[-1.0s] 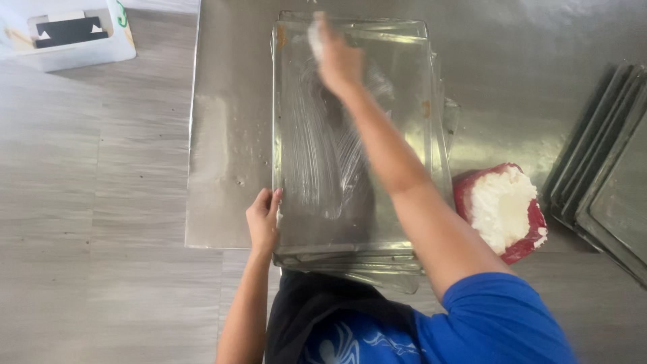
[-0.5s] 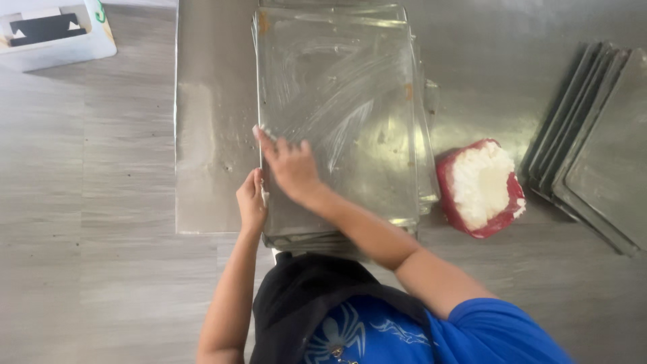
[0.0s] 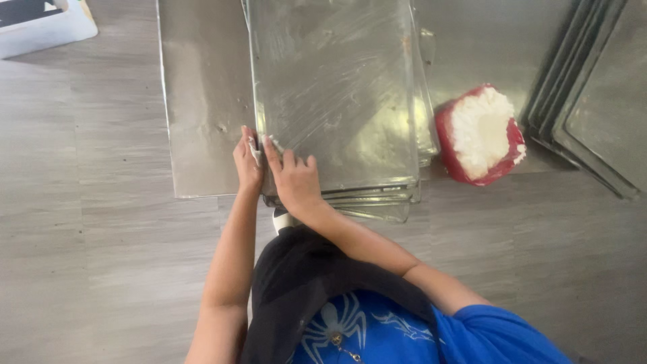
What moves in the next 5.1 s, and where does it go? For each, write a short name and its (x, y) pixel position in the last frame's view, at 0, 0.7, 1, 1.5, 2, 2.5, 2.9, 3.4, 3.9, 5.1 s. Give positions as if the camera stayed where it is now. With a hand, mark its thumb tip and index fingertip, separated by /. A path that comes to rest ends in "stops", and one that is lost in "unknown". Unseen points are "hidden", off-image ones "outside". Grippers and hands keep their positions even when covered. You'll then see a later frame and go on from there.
metal baking tray: (334, 81) (331, 92) (356, 76) (619, 62) (645, 58) outside stops
greasing brush: (272, 147) (347, 113) (426, 143) (614, 204) (615, 210) (562, 107) (540, 121) (343, 99) (332, 123) (449, 39)
left hand: (247, 129)/(262, 143) (261, 138)/(261, 150) (261, 150)/(254, 130) (447, 79)/(446, 52) (544, 49)/(533, 43) (366, 118)/(361, 102) (316, 145)/(316, 127) (301, 129)/(294, 130) (300, 138)/(287, 128) (309, 102)/(294, 106)
right hand: (292, 165)/(283, 132) (350, 136)/(352, 103) (427, 150)/(445, 121) (619, 206)/outside (622, 208)/(646, 198) (547, 123)/(584, 89) (537, 130)/(549, 101) (350, 109)/(345, 84) (343, 127)/(317, 122) (448, 33)/(461, 8)

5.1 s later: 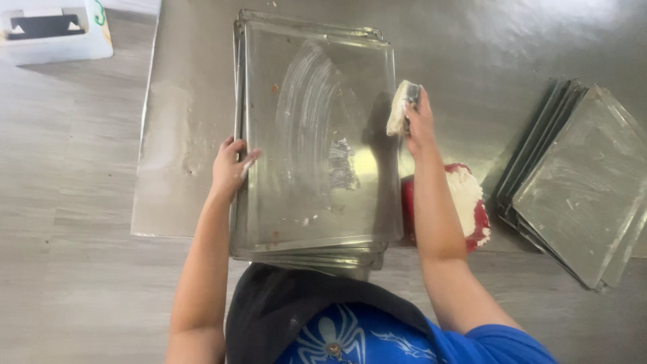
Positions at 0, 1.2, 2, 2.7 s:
metal baking tray: (319, 139) (311, 142) (318, 142) (333, 128)
greasing brush: (403, 108) (374, 126) (258, 184) (501, 259)
left hand: (256, 148)/(245, 149) (244, 150)/(249, 162) (232, 141)/(250, 152) (265, 168)/(246, 123)
right hand: (402, 104)/(416, 83) (370, 127)/(359, 141) (267, 212)/(260, 182) (509, 260)/(526, 238)

